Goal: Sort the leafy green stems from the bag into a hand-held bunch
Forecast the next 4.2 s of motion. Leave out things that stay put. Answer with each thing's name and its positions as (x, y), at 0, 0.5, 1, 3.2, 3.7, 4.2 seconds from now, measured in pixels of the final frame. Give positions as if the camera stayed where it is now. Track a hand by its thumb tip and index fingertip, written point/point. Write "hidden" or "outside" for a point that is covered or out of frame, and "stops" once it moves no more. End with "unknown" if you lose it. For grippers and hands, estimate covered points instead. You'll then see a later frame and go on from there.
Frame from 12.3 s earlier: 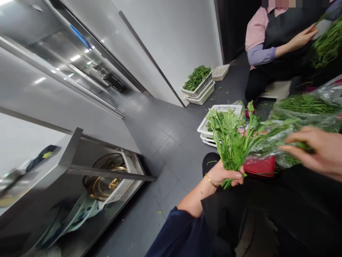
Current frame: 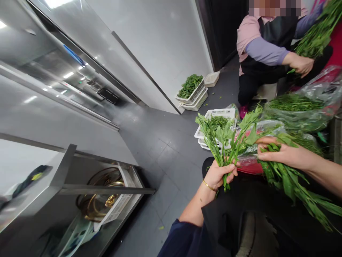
bunch of leafy green stems: (224, 146) (224, 150) (221, 150) (219, 150) (219, 152) (222, 152)
handful of loose leafy greens: (289, 178) (306, 142) hidden (300, 180) (287, 171) (277, 164)
left hand: (235, 166)/(238, 166) (234, 172)/(236, 172) (230, 163)/(233, 164) (237, 165)/(230, 166) (237, 170)/(230, 169) (239, 176)/(233, 171)
right hand: (257, 155)/(257, 152) (286, 123)/(277, 116) unknown

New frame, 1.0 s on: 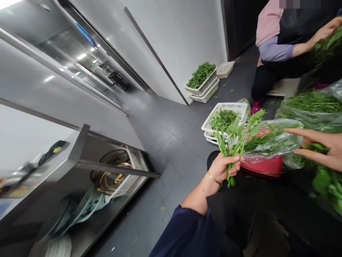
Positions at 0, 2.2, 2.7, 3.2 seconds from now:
handful of loose leafy greens: hidden (321, 186) (306, 175) (295, 166)
left hand: (240, 158)/(243, 160) (248, 161)/(239, 162) (247, 167)/(239, 164) (250, 173)/(243, 167)

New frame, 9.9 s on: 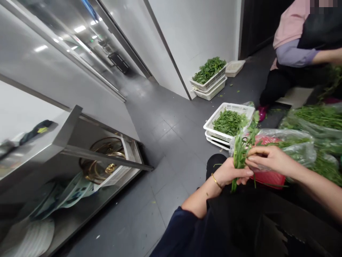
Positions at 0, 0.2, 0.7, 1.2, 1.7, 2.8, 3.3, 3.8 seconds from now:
bunch of leafy green stems: (240, 151) (246, 157) (239, 163) (237, 155) (247, 149) (236, 156) (231, 155) (231, 147)
thin leafy green stem: hidden hidden hidden (266, 186) (279, 161) (272, 164) hidden hidden
left hand: (255, 174)/(253, 174) (267, 189)/(265, 176) (249, 182)/(263, 181) (247, 180)/(258, 188) (257, 167)/(270, 178) (251, 171)/(255, 181) (247, 164)/(247, 171) (251, 166)/(246, 171)
right hand: (249, 159)/(247, 160) (262, 170)/(254, 156) unknown

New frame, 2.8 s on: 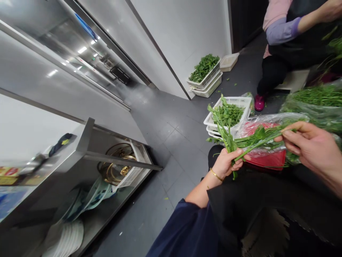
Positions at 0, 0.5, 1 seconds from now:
bunch of leafy green stems: (229, 139) (225, 139) (225, 133)
left hand: (242, 149)/(248, 159) (238, 144)/(241, 151) (243, 146)/(241, 153)
right hand: (283, 133)/(285, 135) (254, 150)/(250, 146) (281, 150)/(269, 146)

